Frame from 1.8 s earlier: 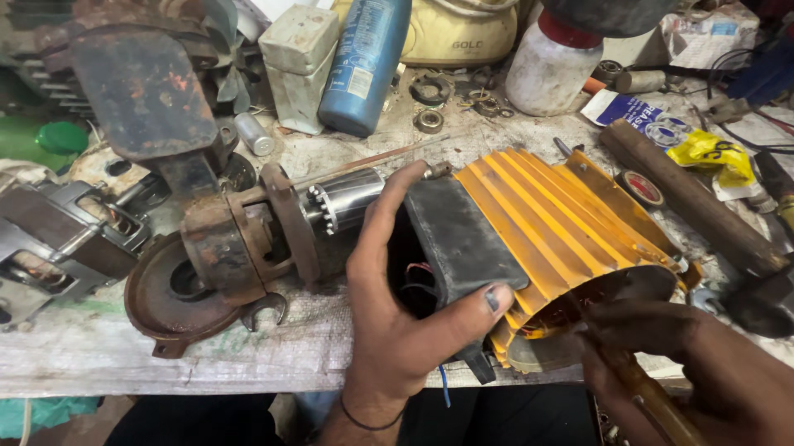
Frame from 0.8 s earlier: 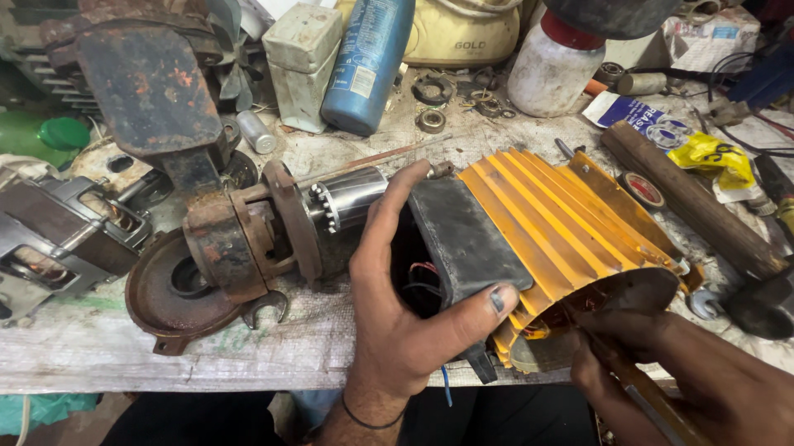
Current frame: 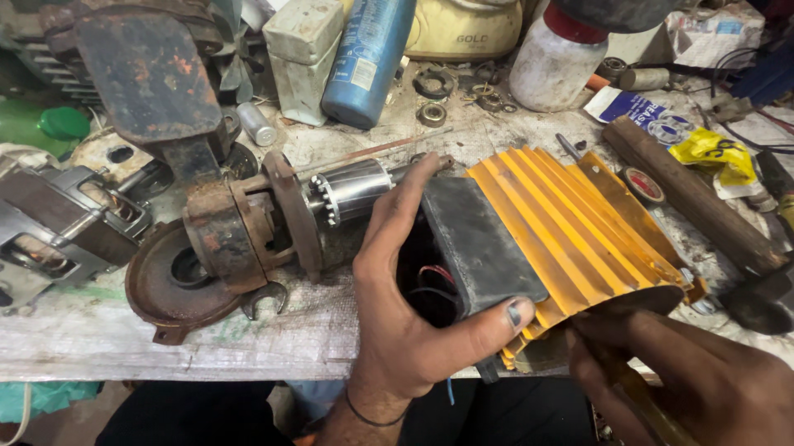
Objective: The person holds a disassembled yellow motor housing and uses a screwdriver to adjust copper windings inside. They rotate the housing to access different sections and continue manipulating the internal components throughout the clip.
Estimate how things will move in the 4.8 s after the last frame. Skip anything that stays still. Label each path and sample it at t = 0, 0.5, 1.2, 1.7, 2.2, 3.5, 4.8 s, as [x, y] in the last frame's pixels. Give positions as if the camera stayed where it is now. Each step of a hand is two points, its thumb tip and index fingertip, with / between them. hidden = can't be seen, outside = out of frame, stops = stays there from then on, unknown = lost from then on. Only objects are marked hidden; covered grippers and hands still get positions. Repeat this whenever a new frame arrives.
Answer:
yellow motor housing with black terminal box: [548, 254] [546, 244] [542, 243] [540, 249] [532, 255] [556, 224] [557, 226]
amber-handled screwdriver: [630, 390] [622, 371] [640, 368] [626, 362] [616, 368] [656, 362] [651, 360]
left hand: [512, 307]/[441, 158] [510, 281]/[437, 145] [506, 282]/[429, 150] [505, 287]/[432, 158] [499, 291]/[431, 163] [506, 265]/[423, 122] [507, 266]/[424, 119]
right hand: [583, 351]/[585, 325] [575, 337]/[575, 307] [589, 346]/[605, 314] [582, 337]/[596, 307] [571, 340]/[581, 308] [594, 327]/[614, 293] [596, 332]/[612, 304]

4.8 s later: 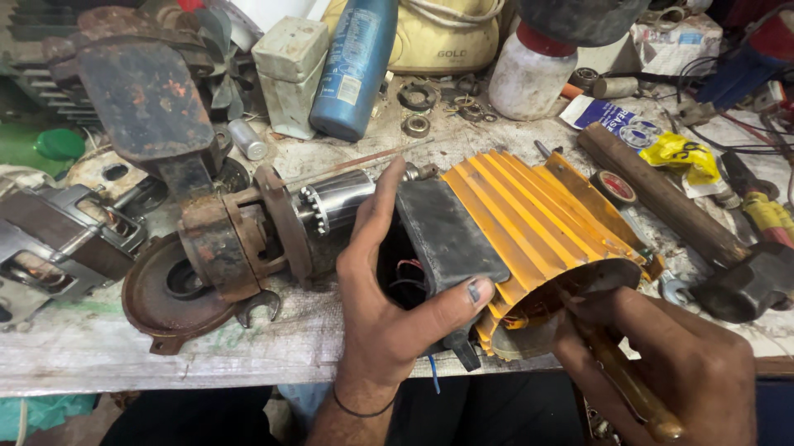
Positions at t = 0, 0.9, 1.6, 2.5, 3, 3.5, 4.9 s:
yellow motor housing with black terminal box: [519, 251] [518, 253] [512, 252] [525, 236] [525, 241] [540, 240] [540, 249]
amber-handled screwdriver: [613, 362] [617, 362] [616, 352] [580, 352] [589, 372] [608, 363] [594, 366]
left hand: [476, 288]/[406, 160] [476, 292]/[403, 165] [477, 271]/[415, 151] [593, 182]/[523, 129] [602, 184]/[528, 139] [652, 169]/[574, 159] [633, 182]/[577, 161]
right hand: [566, 339]/[579, 313] [569, 334]/[586, 306] [566, 323]/[584, 295] [531, 331]/[544, 313] [531, 347]/[543, 325] [552, 339]/[565, 317] [544, 333]/[572, 340]

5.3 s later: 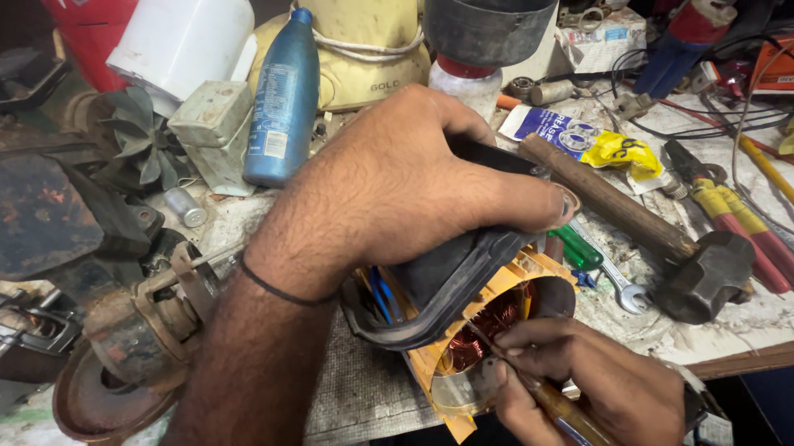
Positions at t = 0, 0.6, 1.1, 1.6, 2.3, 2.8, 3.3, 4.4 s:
left hand: [541, 217]/[498, 188] [549, 220]/[504, 182] [563, 243]/[525, 197] [557, 231]/[518, 193] [568, 242]/[537, 194] [570, 244]/[539, 189] [566, 239]/[527, 189] [564, 225]/[494, 207]
right hand: [495, 363]/[526, 373] [499, 383]/[521, 373] [500, 393]/[527, 377] [503, 374]/[533, 370] [503, 377]/[531, 374] [504, 386]/[525, 375] [501, 372]/[525, 364] [506, 376]/[529, 359]

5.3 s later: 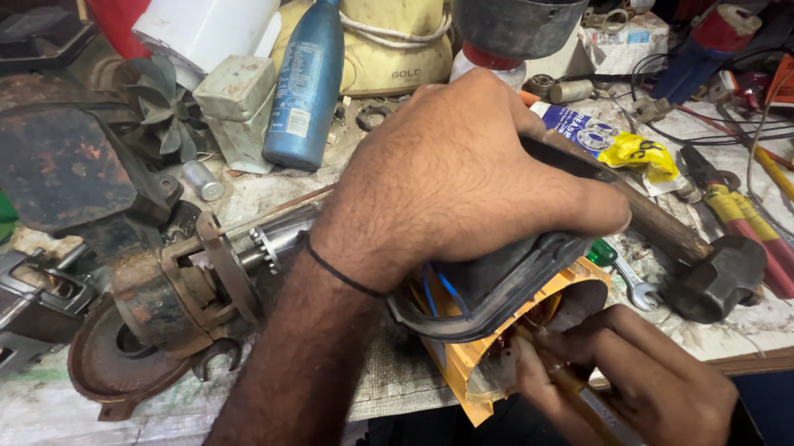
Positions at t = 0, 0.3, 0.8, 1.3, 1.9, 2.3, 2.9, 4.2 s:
yellow motor housing with black terminal box: [499, 287] [496, 285] [492, 276] [489, 271] [491, 273] stops
left hand: [603, 220]/[538, 186] [601, 215]/[551, 186] [597, 206]/[563, 171] [584, 202]/[542, 171] [589, 205]/[539, 175] [594, 204]/[546, 178] [594, 209]/[547, 186] [597, 206]/[534, 185]
right hand: [529, 343]/[551, 332] [521, 340]/[548, 336] [520, 341]/[549, 332] [530, 356]/[554, 338] [529, 357]/[549, 332] [534, 358]/[555, 335] [532, 370]/[548, 335] [538, 369]/[562, 350]

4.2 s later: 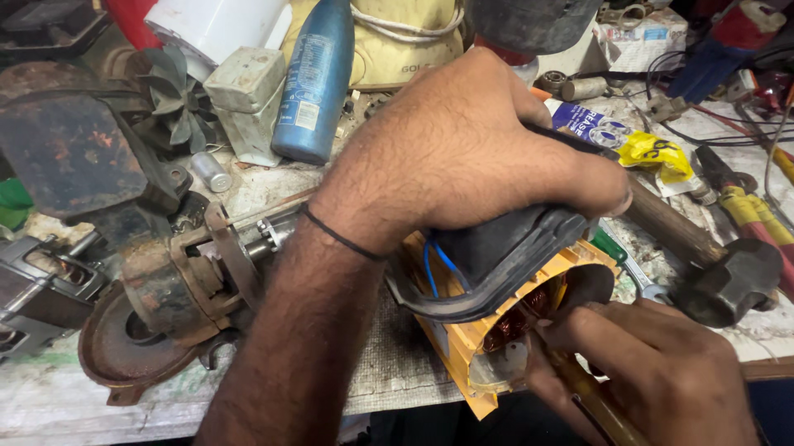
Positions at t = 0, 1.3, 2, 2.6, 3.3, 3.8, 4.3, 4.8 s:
amber-handled screwdriver: [577, 378] [581, 366] [584, 374] [581, 370] [595, 366] [591, 368] [660, 385] [686, 270]
left hand: [609, 203]/[545, 181] [603, 176]/[531, 167] [611, 174]/[529, 165] [592, 167]/[528, 167] [609, 194]/[529, 178] [607, 189]/[526, 181] [605, 191]/[542, 173] [603, 224]/[585, 183]
right hand: [543, 367]/[568, 349] [541, 337]/[564, 329] [541, 342]/[563, 329] [534, 350]/[554, 324] [544, 356]/[566, 339] [533, 351]/[566, 343] [630, 339]/[646, 346] [640, 241]/[620, 227]

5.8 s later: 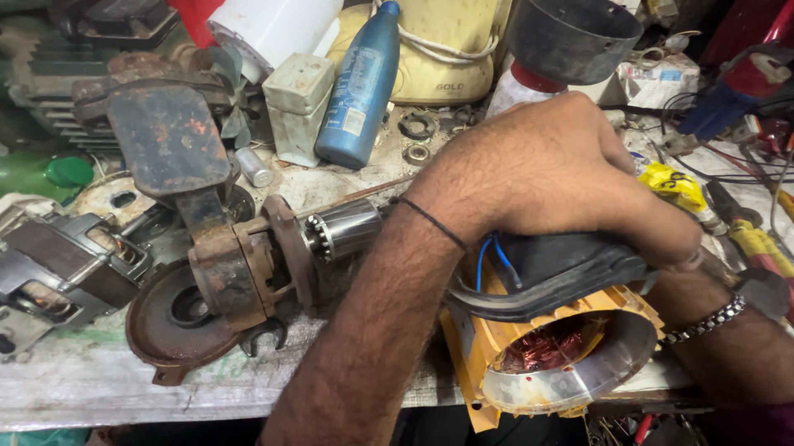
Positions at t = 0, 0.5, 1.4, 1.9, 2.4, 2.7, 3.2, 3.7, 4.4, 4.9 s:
yellow motor housing with black terminal box: [552, 297] [551, 295] [548, 291] [548, 292] [536, 275] [520, 266] [515, 255] [517, 262] [466, 262] [466, 269]
amber-handled screwdriver: hidden hidden hidden hidden [771, 248] [627, 329] [613, 319] [625, 337] [561, 337] [591, 345]
left hand: [656, 236]/[623, 189] [652, 236]/[625, 192] [651, 231]/[621, 187] [646, 242]/[611, 198] [636, 220]/[604, 190] [619, 146]/[568, 101] [494, 325]/[420, 179] [495, 309]/[433, 174] [461, 304]/[402, 166] [463, 315]/[406, 171]
right hand: [586, 167]/[583, 170] [576, 166]/[577, 171] [564, 163]/[570, 171] [554, 157]/[564, 167] [642, 216]/[645, 221] [541, 318]/[602, 274] [544, 291]/[596, 276] [551, 292]/[590, 291] [503, 313]/[531, 297] [532, 311]/[558, 307]

